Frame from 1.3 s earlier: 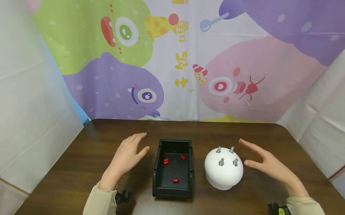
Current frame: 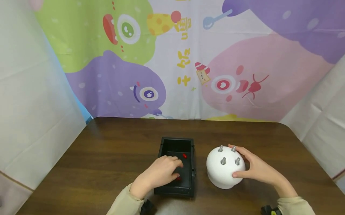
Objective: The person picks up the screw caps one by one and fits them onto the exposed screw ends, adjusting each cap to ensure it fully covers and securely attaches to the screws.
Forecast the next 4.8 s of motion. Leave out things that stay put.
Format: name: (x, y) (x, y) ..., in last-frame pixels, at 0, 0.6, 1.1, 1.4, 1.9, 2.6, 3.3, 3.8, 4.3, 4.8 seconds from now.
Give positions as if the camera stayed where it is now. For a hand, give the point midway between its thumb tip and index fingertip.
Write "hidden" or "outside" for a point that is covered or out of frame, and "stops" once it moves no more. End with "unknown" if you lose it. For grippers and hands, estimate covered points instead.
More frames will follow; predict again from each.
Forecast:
red screw cap: (178, 178) hidden hidden hidden hidden (189, 161) (197, 157) (202, 153) (206, 149) (213, 146)
left hand: (179, 168) (181, 173) (179, 173) (179, 171) (182, 168) (189, 160) (196, 157) (202, 152) (205, 148) (212, 146)

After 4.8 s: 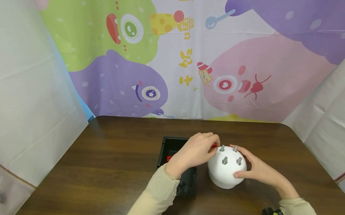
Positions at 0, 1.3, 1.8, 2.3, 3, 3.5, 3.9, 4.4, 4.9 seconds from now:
red screw cap: (215, 145) (227, 145) (232, 145) (234, 145) (236, 144) stops
left hand: (214, 146) (224, 143) (227, 142) (229, 142) (232, 142) stops

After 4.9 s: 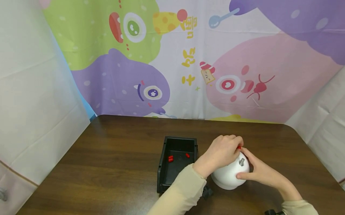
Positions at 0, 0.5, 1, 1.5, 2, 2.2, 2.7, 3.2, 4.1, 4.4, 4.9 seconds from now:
left hand: (235, 145) (233, 145) (226, 144) (214, 144) (198, 140) (193, 142) (190, 148) (188, 152) (186, 159) (186, 157) (187, 154)

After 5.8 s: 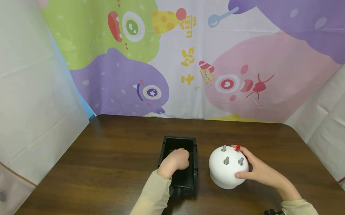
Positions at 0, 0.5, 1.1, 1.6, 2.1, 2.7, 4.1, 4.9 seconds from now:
left hand: (184, 160) (183, 160) (183, 161) (183, 161) (182, 158) (181, 155) (184, 148) (189, 148)

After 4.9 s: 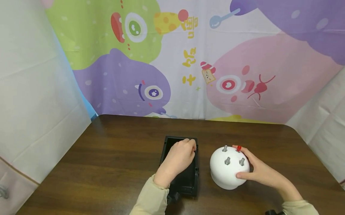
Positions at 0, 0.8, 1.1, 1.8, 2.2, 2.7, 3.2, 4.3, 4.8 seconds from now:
red screw cap: hidden (198, 148) (202, 147) (212, 144) (217, 145) (220, 144) (223, 144) (226, 144) (228, 145)
left hand: (191, 148) (195, 147) (199, 146) (209, 144) (212, 144) (215, 143) (219, 143) (222, 144) (224, 144)

